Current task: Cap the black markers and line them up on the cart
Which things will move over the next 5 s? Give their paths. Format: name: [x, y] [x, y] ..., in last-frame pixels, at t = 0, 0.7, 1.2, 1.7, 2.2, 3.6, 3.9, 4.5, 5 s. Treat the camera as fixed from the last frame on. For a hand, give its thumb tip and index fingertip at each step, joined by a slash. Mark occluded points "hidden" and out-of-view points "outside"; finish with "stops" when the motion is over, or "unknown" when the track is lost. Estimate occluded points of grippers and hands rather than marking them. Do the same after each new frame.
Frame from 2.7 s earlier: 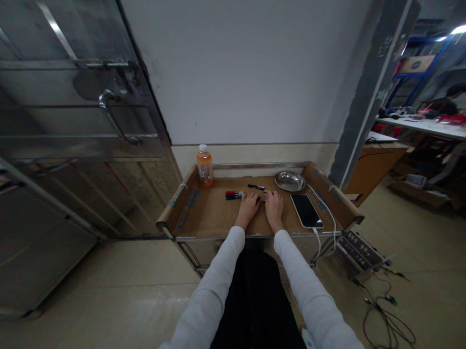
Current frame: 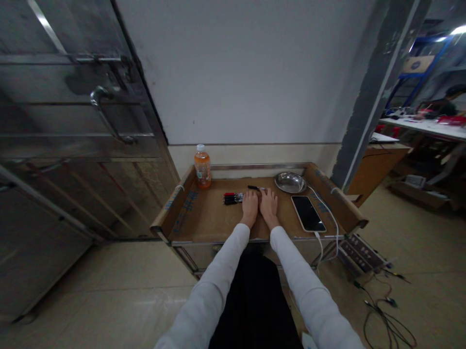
black marker: [256, 188] [256, 188] [256, 188] [256, 188] [256, 188] [254, 194] [240, 196] [234, 204] [233, 206]
left hand: [254, 197]/[255, 195] [253, 198]/[255, 195] [254, 200]/[258, 197] [254, 200]/[259, 197] [254, 198]/[256, 189] [255, 199]/[256, 194] [243, 199]/[243, 196] [239, 205]/[238, 202] [254, 208]/[258, 206]
right hand: [263, 196]/[261, 190] [264, 200]/[262, 198] [266, 199]/[264, 197] [266, 198]/[264, 197] [263, 199]/[263, 198] [263, 198]/[258, 192] [260, 202]/[256, 189] [262, 205]/[260, 201] [262, 206]/[260, 203]

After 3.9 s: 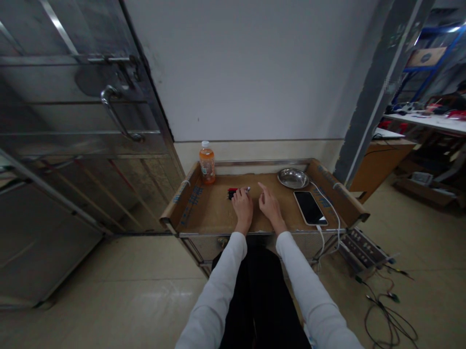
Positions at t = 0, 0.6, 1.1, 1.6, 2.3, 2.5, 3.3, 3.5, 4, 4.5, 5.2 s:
black marker: [243, 191] [237, 198] [237, 200] [237, 200] [236, 201] [237, 199] [257, 194] [257, 194] [256, 192] [259, 192] [261, 195]
left hand: [247, 194]/[246, 191] [243, 200]/[241, 197] [257, 203]/[261, 201] [256, 203]/[261, 202] [246, 199]/[245, 195] [243, 201]/[237, 196] [260, 194]/[257, 187] [259, 192]/[258, 188] [250, 188]/[250, 186] [253, 192]/[256, 188] [255, 196]/[257, 194]
right hand: [263, 197]/[259, 184] [265, 200]/[263, 196] [264, 201]/[263, 198] [265, 201]/[263, 199] [265, 201]/[262, 198] [265, 201]/[263, 198] [263, 199]/[262, 196] [262, 198]/[261, 196] [264, 198]/[262, 196] [267, 195]/[264, 195] [265, 199]/[259, 195]

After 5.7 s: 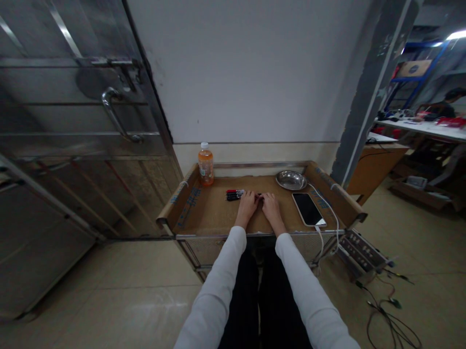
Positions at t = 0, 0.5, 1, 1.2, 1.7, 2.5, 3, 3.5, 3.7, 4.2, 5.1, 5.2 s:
black marker: [234, 199] [234, 199] [234, 199] [234, 199] [234, 199] [239, 198] [252, 197] [258, 194] [256, 192] [254, 192] [260, 195] [260, 195]
left hand: [258, 198]/[257, 198] [257, 199]/[257, 198] [254, 198]/[253, 197] [256, 197]/[255, 198] [254, 198]/[256, 196] [245, 197]/[244, 194] [247, 196]/[249, 192] [258, 194]/[257, 186] [257, 193]/[254, 185] [248, 191]/[248, 186] [255, 198]/[258, 196] [255, 198]/[258, 195]

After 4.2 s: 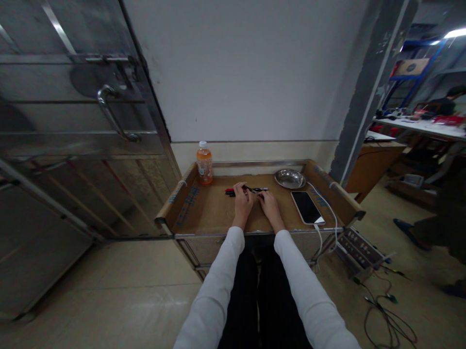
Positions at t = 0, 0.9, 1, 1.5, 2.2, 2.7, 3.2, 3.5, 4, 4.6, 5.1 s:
black marker: [232, 196] [232, 196] [232, 196] [232, 196] [232, 196] [232, 196] [237, 195] [238, 195] [256, 194] stops
left hand: [247, 190]/[247, 185] [254, 197]/[257, 195] [254, 197]/[257, 194] [255, 198]/[259, 195] [252, 197]/[256, 196] [249, 195]/[251, 193] [243, 194]/[243, 193] [244, 194]/[243, 193] [258, 194]/[256, 191] [254, 189]/[252, 184] [249, 188]/[249, 187]

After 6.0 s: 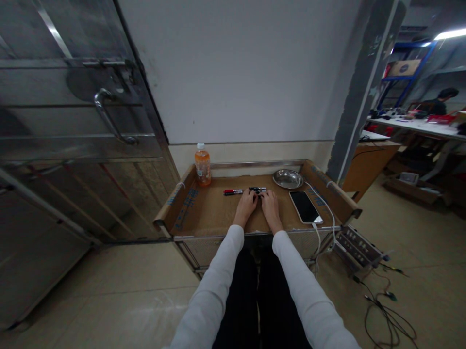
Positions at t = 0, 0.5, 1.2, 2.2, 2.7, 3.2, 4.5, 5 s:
black marker: [233, 194] [233, 194] [233, 194] [234, 194] [240, 192] [254, 194] [257, 197] [256, 197]
left hand: [255, 196]/[257, 197] [252, 196]/[257, 194] [255, 198]/[257, 197] [239, 196]/[237, 192] [242, 193]/[241, 193] [257, 192]/[253, 187] [256, 197]/[254, 196] [254, 198]/[256, 197]

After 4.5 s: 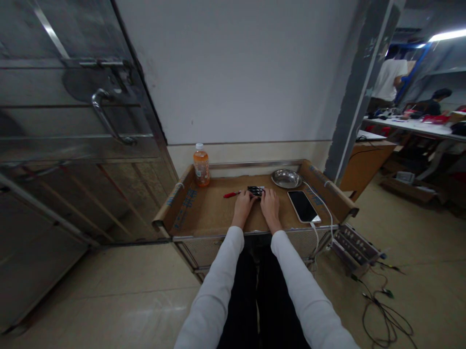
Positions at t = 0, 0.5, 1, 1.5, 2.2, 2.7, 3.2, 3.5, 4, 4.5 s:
red marker: [232, 194] [232, 194] [232, 194] [232, 194] [235, 195] [241, 193] [255, 194] [254, 192] [250, 191] [254, 196]
left hand: [255, 197]/[253, 196] [253, 198]/[255, 197] [252, 198]/[256, 196] [252, 198]/[253, 198] [237, 197]/[237, 196] [242, 193]/[243, 192] [255, 196]/[255, 184] [255, 194]/[249, 181] [245, 191]/[243, 185] [251, 196]/[251, 193]
right hand: [265, 193]/[263, 191] [263, 195]/[261, 192] [261, 200]/[259, 196] [264, 199]/[262, 197] [263, 199]/[259, 198] [259, 202]/[254, 201] [261, 197]/[259, 194] [259, 197]/[257, 194] [259, 196]/[255, 194] [265, 193]/[262, 192]

